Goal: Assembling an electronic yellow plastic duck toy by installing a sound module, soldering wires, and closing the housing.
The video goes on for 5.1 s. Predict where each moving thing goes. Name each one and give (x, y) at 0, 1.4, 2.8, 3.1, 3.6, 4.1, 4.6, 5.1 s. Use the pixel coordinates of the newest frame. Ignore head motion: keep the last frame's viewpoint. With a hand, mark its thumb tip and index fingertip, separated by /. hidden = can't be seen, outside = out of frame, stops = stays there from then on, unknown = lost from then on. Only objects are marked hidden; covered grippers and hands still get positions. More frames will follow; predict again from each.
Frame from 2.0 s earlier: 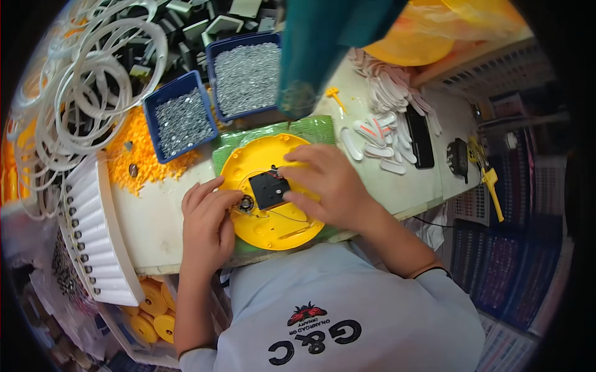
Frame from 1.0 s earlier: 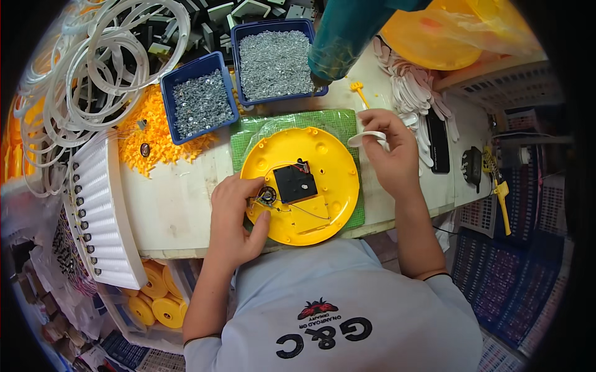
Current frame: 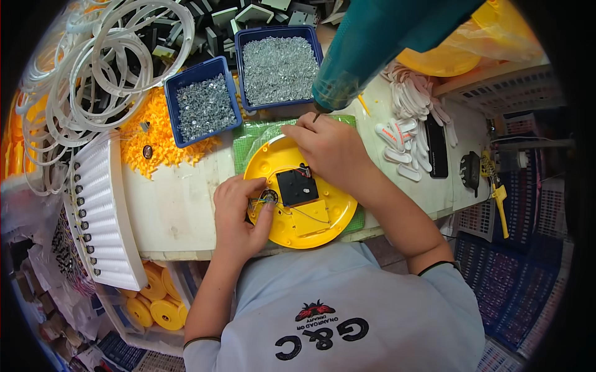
yellow base housing with black sound module: (301, 192) (311, 196) (301, 148) stops
white oblong label plate: (280, 138) (294, 134) stops
yellow round cover with center hole: hidden outside (318, 212) (296, 218) (291, 224) (284, 218) (278, 210) (286, 220)
white plastic ring: hidden hidden (89, 89) (161, 193) (303, 250) (304, 246) (294, 229) (287, 226)
left hand: (266, 206)/(262, 183) (259, 201)/(251, 181) (74, 79)/(80, 79) (111, 98)/(117, 80) (219, 216)/(191, 145) (207, 218)/(238, 188) (187, 207)/(232, 177) (184, 213)/(239, 181)

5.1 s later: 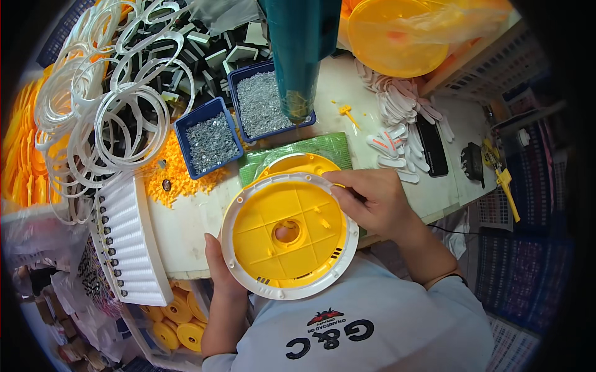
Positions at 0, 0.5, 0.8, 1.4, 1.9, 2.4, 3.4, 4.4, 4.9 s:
yellow base housing with black sound module: (298, 165) (298, 165) (298, 165) (298, 165) (298, 165) (298, 165) (298, 165) (266, 218) (285, 212)
white oblong label plate: (291, 155) (291, 155) (291, 155) hidden hidden hidden hidden hidden (305, 154)
yellow round cover with center hole: (288, 232) (293, 234) (297, 221) (268, 193) (280, 196) (297, 210) (316, 195) (301, 205) (311, 210)
white plastic ring: (290, 236) (295, 235) (298, 224) (269, 193) (280, 195) (297, 209) hidden hidden hidden
left hand: (200, 232)/(248, 203) (240, 253)/(248, 205) (239, 225)/(244, 209) (203, 211)/(218, 195) (209, 215)/(216, 191) (234, 220)/(240, 198) (243, 214)/(235, 199) (254, 220)/(256, 198) (291, 213)/(267, 192)
right hand: (336, 193)/(330, 178) (339, 187)/(335, 176) (345, 188)/(338, 191) (318, 256)/(302, 222) (348, 188)/(328, 169) (359, 177)/(334, 178) (334, 211)/(338, 193) (307, 220)/(300, 200) (322, 226)/(316, 209)

